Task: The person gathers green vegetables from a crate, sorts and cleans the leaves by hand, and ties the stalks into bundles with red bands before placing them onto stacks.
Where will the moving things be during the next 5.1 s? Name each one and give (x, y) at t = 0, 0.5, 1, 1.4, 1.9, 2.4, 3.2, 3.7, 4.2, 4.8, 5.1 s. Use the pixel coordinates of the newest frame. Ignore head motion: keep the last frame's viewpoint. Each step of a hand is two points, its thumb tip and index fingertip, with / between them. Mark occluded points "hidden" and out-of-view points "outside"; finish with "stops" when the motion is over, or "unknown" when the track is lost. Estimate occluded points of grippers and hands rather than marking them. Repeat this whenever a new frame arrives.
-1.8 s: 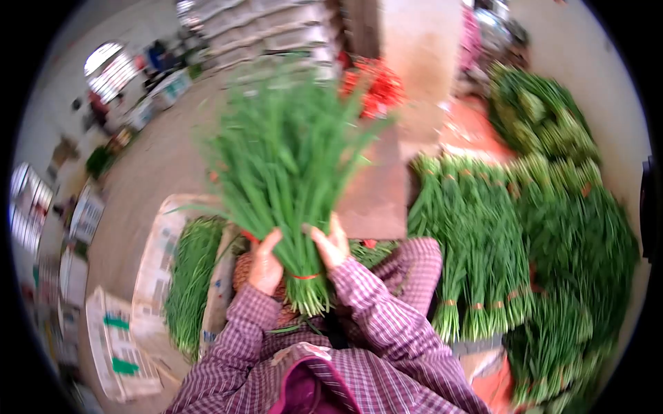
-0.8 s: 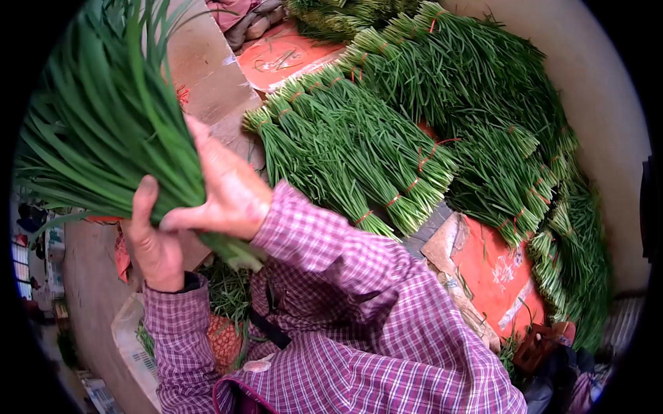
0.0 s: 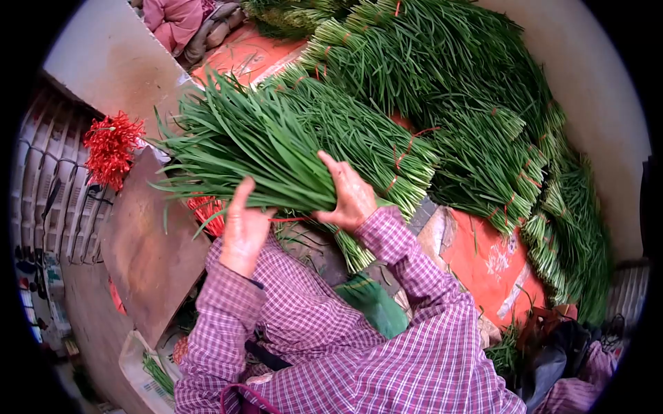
tied bundle of green chives: (275, 166) (379, 104) (380, 123) (389, 128) stops
red tie strip: hidden hidden hidden hidden hidden (229, 190) (188, 166) (129, 248) (159, 299) (146, 290) (146, 290)
single green chive stalk: hidden hidden hidden hidden hidden (227, 198) (199, 196) (160, 283) (183, 398) (147, 377) (124, 254)
white plastic crate of loose chives: (148, 371) (148, 371) (148, 371) (148, 371) (148, 371) (148, 371) (148, 371) (148, 371) (148, 371) (148, 371) (194, 398)
left hand: (247, 181)/(255, 169) (149, 233)/(160, 215) (156, 275)/(160, 258) (203, 327)/(209, 316) (208, 340)/(212, 335) (211, 337)/(215, 333) (164, 303)/(161, 293) (163, 325)/(172, 318) outside outside/(144, 412) outside
right hand: (320, 213)/(325, 151) (406, 137)/(409, 94) (409, 155)/(410, 124) (274, 200)/(274, 199) (226, 207)/(228, 209) (223, 203)/(227, 205) (187, 162)/(190, 169) (126, 243)/(131, 244) (126, 257)/(134, 248) (141, 395)/(143, 393) (120, 266)/(117, 264)

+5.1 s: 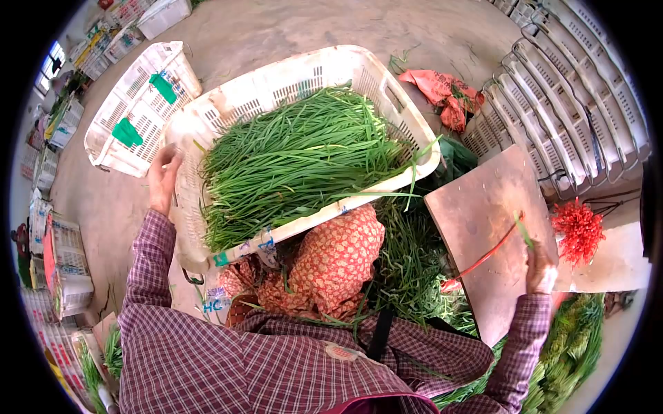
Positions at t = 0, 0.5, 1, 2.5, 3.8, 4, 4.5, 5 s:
single green chive stalk: (526, 236) (518, 246) (509, 256) stops
white plastic crate of loose chives: (298, 157) (295, 164) (276, 167) (291, 154) stops
untied handful of green chives: hidden hidden hidden (265, 146) (395, 273) (398, 288) (395, 277) (401, 287)
left hand: (180, 158)/(177, 147) (178, 176)/(167, 172) (172, 172)/(165, 169) (215, 185)/(196, 155) (333, 298)/(361, 273) (345, 337)/(372, 296) (353, 320)/(374, 271) (346, 346)/(368, 312)
right hand: (531, 249)/(532, 241) (423, 125)/(421, 124) (257, 125)/(266, 116) (259, 154)/(268, 119) (476, 271)/(448, 197) (481, 280)/(435, 226) (404, 310)/(448, 247) (417, 315)/(429, 266)

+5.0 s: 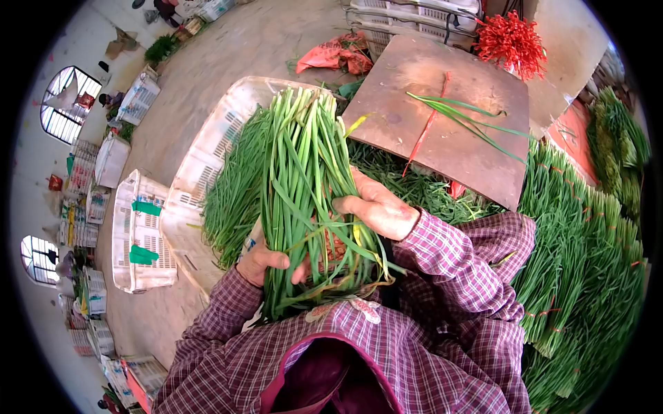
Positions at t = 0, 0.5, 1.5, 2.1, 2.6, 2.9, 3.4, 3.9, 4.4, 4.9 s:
untied handful of green chives: (300, 191) (295, 188) (232, 197) (261, 184) (264, 186) (278, 185) (276, 177) (290, 173) (296, 173) (302, 180)
clump of wilted chive leaves: (352, 236) (359, 221) (403, 189) (366, 245) stops
left hand: (286, 264)/(310, 234) (289, 256)/(303, 229) (211, 253)/(227, 224) (224, 258)/(247, 218) (233, 245)/(248, 204) (254, 238)/(263, 208) (260, 229)/(261, 201) (274, 226)/(274, 202) (262, 215)/(259, 188) (269, 214)/(267, 187)
right hand: (331, 203)/(323, 163) (329, 214)/(336, 177) (431, 214)/(435, 187) (328, 207)/(337, 112) (413, 163)/(414, 182) (357, 169)/(369, 154) (344, 159)/(346, 148) (344, 148)/(353, 133) (393, 127)/(405, 128) (334, 127)/(335, 117)

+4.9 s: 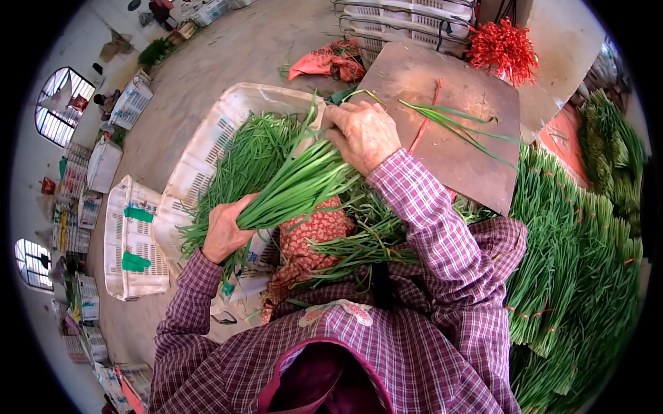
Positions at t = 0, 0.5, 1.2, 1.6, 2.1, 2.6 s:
untied handful of green chives: (295, 188) (280, 175) (286, 177) (259, 178) (270, 178) (276, 178)
left hand: (263, 222)/(260, 195) (266, 219)/(258, 192) (267, 228)/(264, 201) (256, 234)/(254, 215) (260, 239)/(248, 210) (269, 242)/(259, 212)
right hand: (327, 135)/(328, 125) (326, 166)/(345, 146) (393, 116)/(399, 111) (356, 160)/(371, 147) (338, 137)/(342, 143) (324, 143)/(332, 151)

